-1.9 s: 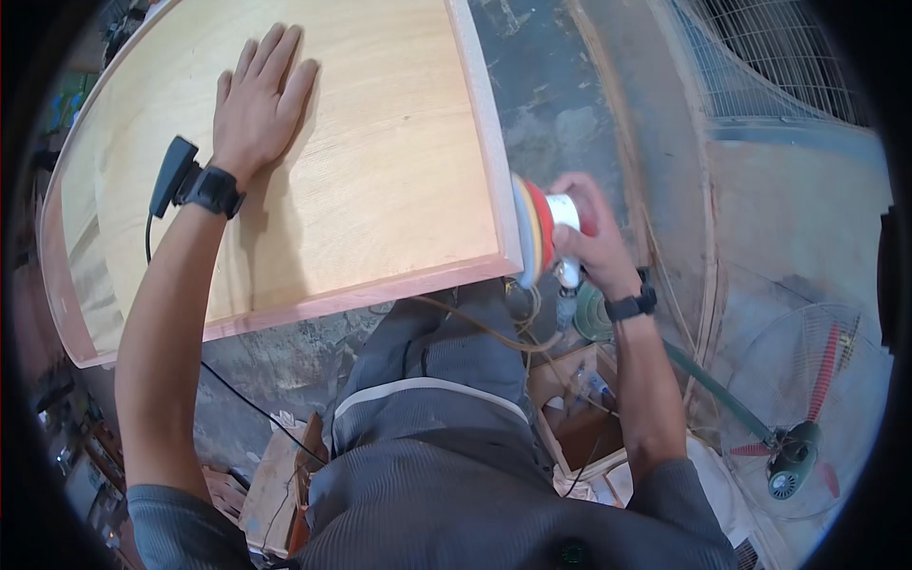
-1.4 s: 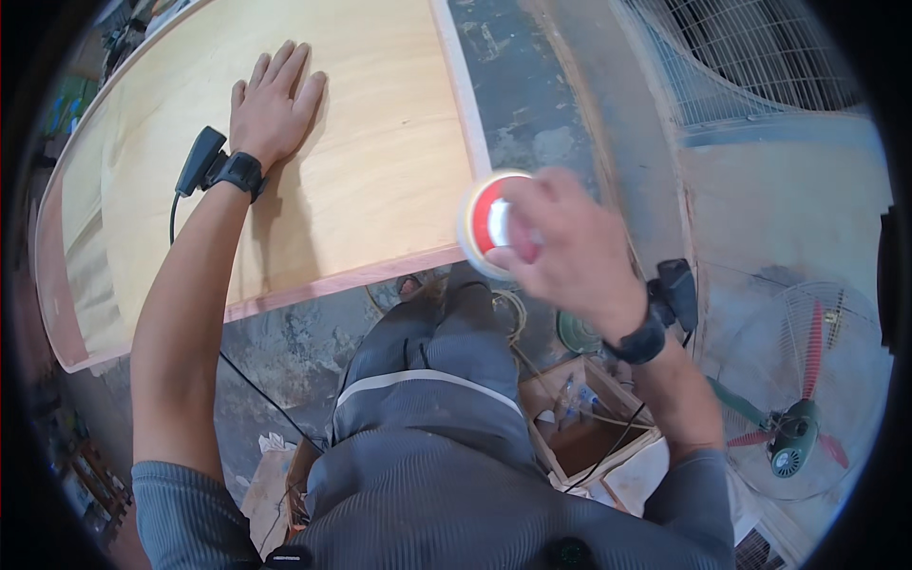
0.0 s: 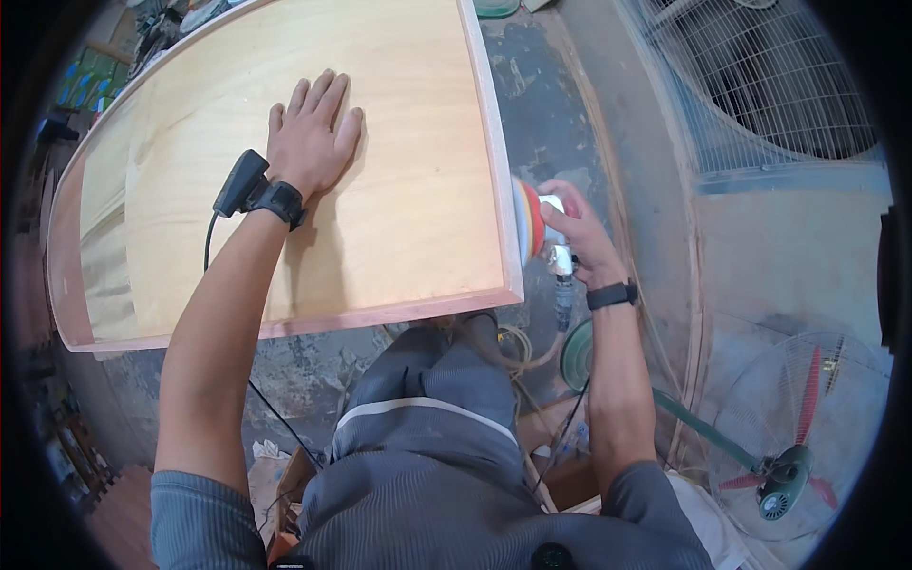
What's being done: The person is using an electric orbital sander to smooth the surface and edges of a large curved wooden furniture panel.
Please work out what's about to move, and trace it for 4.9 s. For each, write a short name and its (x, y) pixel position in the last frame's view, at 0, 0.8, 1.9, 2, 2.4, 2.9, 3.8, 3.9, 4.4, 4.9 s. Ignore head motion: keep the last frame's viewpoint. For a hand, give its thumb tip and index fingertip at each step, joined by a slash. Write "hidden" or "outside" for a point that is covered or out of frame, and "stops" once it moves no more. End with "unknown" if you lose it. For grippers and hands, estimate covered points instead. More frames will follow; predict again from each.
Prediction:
red and silver orbital sander: (542, 221) (534, 168) (465, 89) (462, 91) (505, 90) (460, 48) outside outside outside (477, 0)
left hand: (356, 113)/(339, 75) (352, 118)/(335, 81) (339, 91)/(312, 65) (329, 75)/(299, 55) unknown
right hand: (536, 207)/(536, 197) (530, 153)/(527, 152) (475, 90)/(467, 53) (479, 110)/(466, 71) (500, 77)/(501, 77) (478, 60)/(459, 30) outside outside outside outside

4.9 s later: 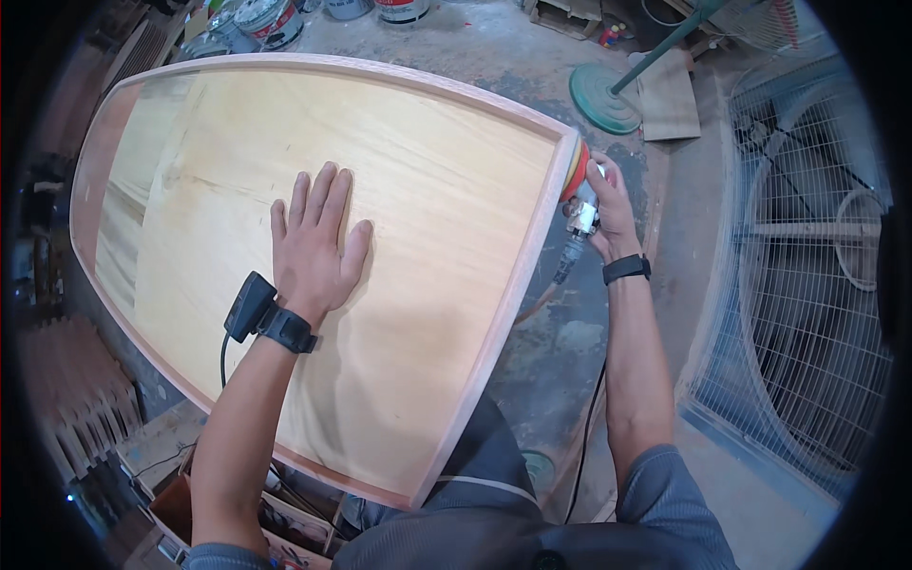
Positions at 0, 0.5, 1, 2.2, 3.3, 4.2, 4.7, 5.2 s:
red and silver orbital sander: (584, 177) (580, 146) (516, 370) (549, 172) (406, 469) (535, 222) (524, 278) (422, 470)
left hand: (359, 225)/(340, 173) (360, 224)/(342, 173) (373, 198)/(353, 153) (491, 457)/(452, 431) (477, 488)/(418, 466) (475, 432)/(427, 415) (481, 444)/(438, 429) (444, 519)/(403, 526)
right hand: (589, 160)/(587, 154) (571, 133)/(595, 99) (525, 392)/(537, 342) (535, 185)/(519, 157) (402, 480)/(395, 447) (531, 229)/(512, 195) (529, 283)/(499, 252) (425, 474)/(402, 456)

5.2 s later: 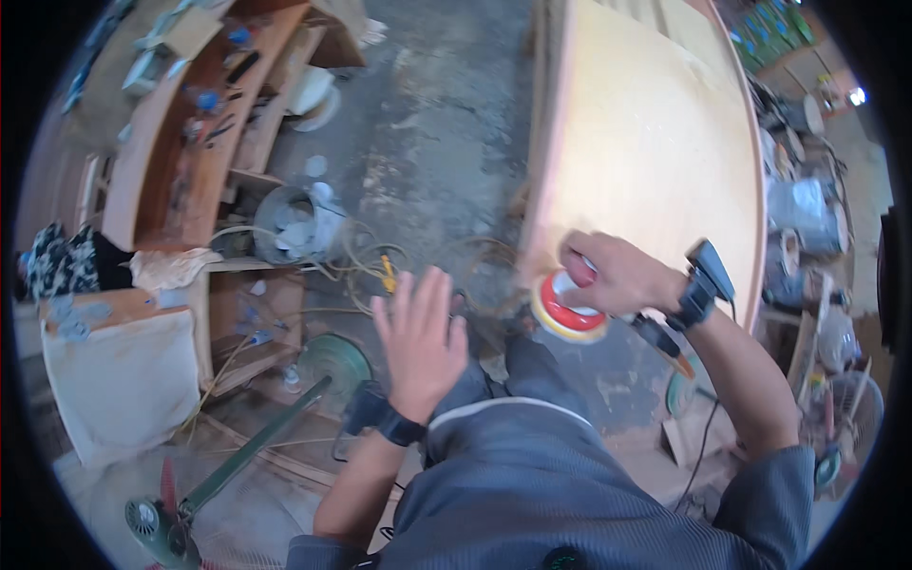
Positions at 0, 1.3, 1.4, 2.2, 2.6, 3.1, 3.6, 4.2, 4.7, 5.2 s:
red and silver orbital sander: (573, 296) (666, 328) (672, 329) (726, 332) (722, 352) (642, 331) (674, 331) (746, 336) (677, 322) (596, 326)
left hand: (457, 326)/(445, 278) (567, 314)/(582, 281) (570, 315)/(585, 282) (612, 348)/(649, 310) (620, 345)/(649, 318) (547, 336)/(574, 299) (563, 326)/(579, 288) (578, 314)/(594, 287) (533, 319)/(551, 283) (368, 371)/(357, 361)
right hand: (574, 300)/(585, 276) (662, 332)/(675, 308) (672, 332)/(685, 310) (725, 333)/(734, 323) (725, 351)/(737, 341) (642, 339)/(659, 311) (672, 330)/(685, 311) (739, 331)/(752, 325) (668, 313)/(685, 293) (592, 334)/(619, 286)

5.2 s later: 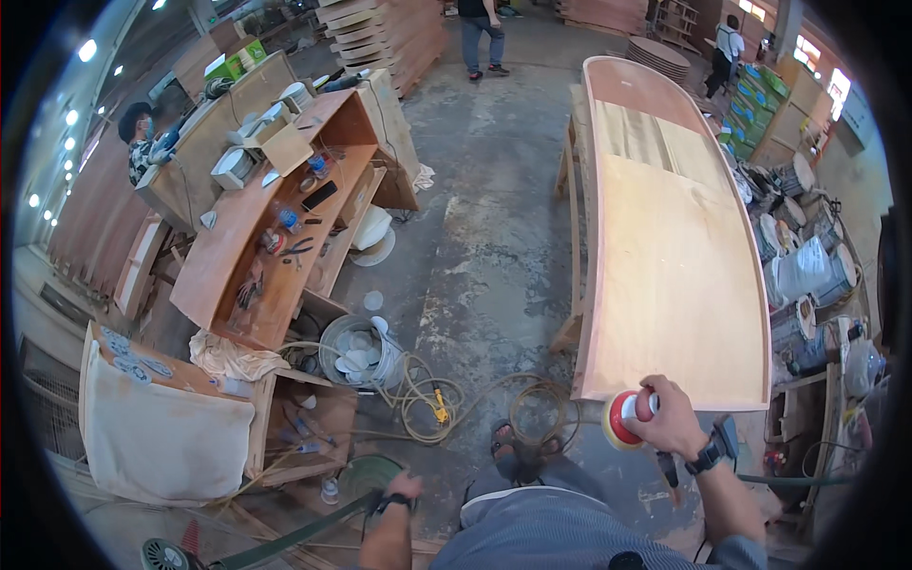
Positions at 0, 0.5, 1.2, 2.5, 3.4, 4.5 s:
red and silver orbital sander: (631, 415) (633, 455) (556, 510) hidden hidden hidden
large curved wooden panel: (670, 221) (670, 221) (670, 221) (670, 221) (665, 190) (662, 197)
left hand: (420, 484)/(409, 476) (405, 453)/(394, 445) (348, 414)/(346, 411) (562, 148)/(550, 153) (598, 126)/(591, 141) (604, 162)/(601, 169)
right hand: (629, 420)/(645, 383) (628, 468)/(650, 435) (546, 518)/(572, 515) (484, 433)/(494, 446) (477, 396)/(480, 427) (471, 384)/(468, 399)

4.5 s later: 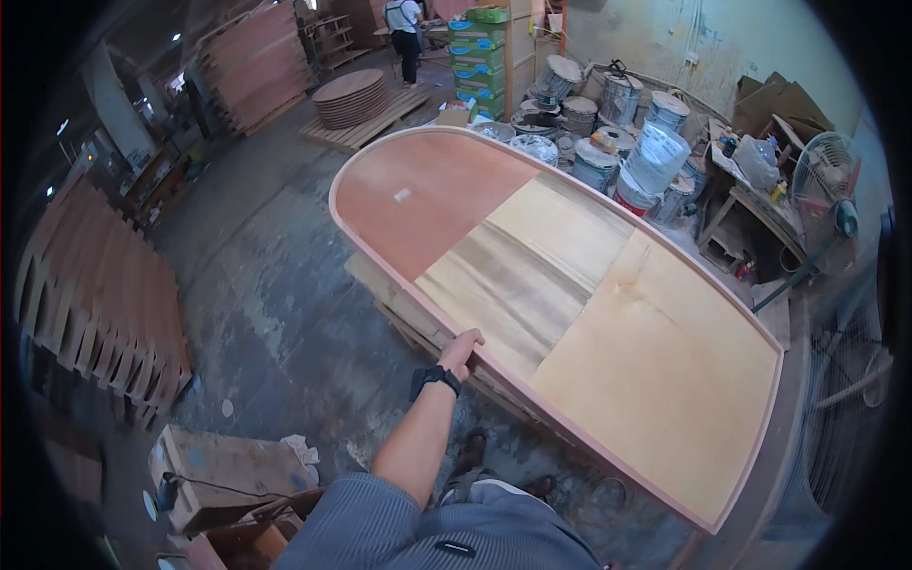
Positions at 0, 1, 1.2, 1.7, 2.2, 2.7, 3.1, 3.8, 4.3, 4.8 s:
red and silver orbital sander: hidden (588, 564) (643, 560) (642, 526) (654, 502) (691, 520) (704, 523) (712, 529) (704, 525) (694, 521)
large curved wooden panel: (563, 299) (556, 306) (567, 306) (696, 397) stops
left hand: (481, 337)/(479, 340) (536, 399)/(533, 400) (514, 388)/(512, 396) (687, 411)/(687, 390) (719, 483)/(738, 465) stops
right hand: (590, 562)/(596, 562) (601, 559)/(607, 563) (639, 566)/(655, 566) (638, 527)/(640, 538) (647, 494)/(653, 511) (683, 513)/(691, 527) (697, 517)/(704, 530) (710, 523)/(710, 536) (703, 521)/(700, 531) (691, 516)/(692, 527)

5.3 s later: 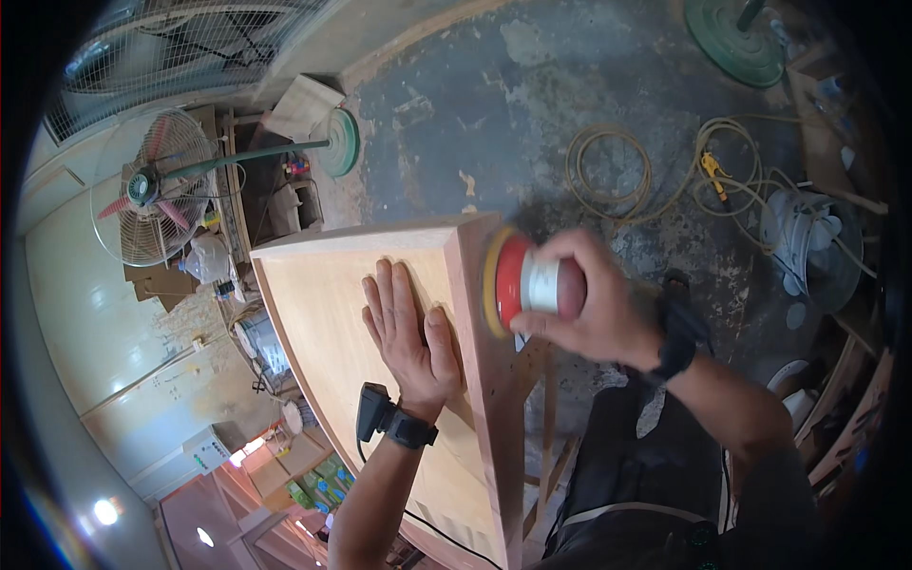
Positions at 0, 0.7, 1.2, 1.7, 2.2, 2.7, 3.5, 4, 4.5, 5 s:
red and silver orbital sander: (532, 284) (527, 308) (539, 288) (535, 204) (536, 230) (532, 241) (532, 302) (525, 275) (535, 298) (541, 270)
right hand: (518, 324)/(543, 261) (516, 352)/(542, 290) (528, 326)/(547, 259) (518, 244)/(546, 176) (521, 269)/(548, 209) (516, 280)/(542, 213) (521, 348)/(539, 276) (518, 332)/(533, 259) (525, 341)/(541, 271) (532, 307)/(544, 238)

